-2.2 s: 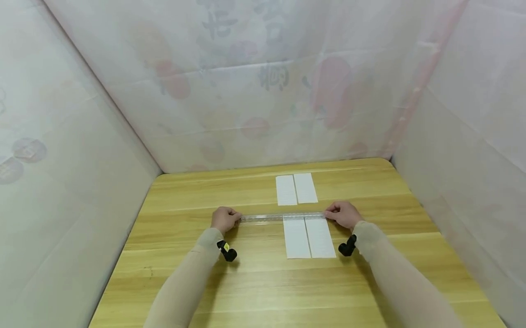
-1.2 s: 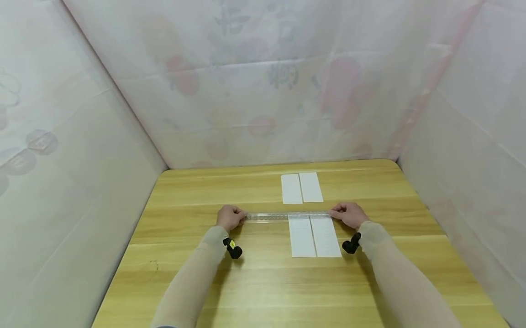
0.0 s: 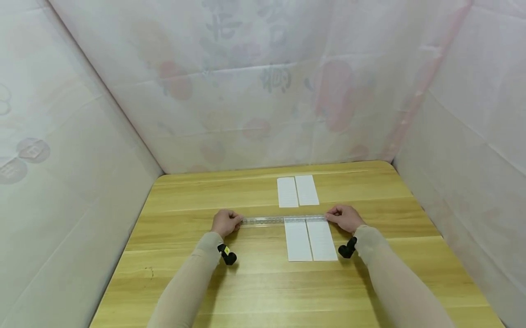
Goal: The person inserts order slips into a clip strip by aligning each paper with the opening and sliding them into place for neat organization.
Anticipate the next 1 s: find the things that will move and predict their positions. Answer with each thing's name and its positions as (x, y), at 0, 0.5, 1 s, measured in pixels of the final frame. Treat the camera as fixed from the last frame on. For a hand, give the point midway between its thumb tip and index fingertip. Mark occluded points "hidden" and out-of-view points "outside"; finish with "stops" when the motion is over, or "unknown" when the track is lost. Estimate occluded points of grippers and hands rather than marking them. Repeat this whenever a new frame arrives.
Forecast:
left hand: (249, 221) (252, 214) (282, 199)

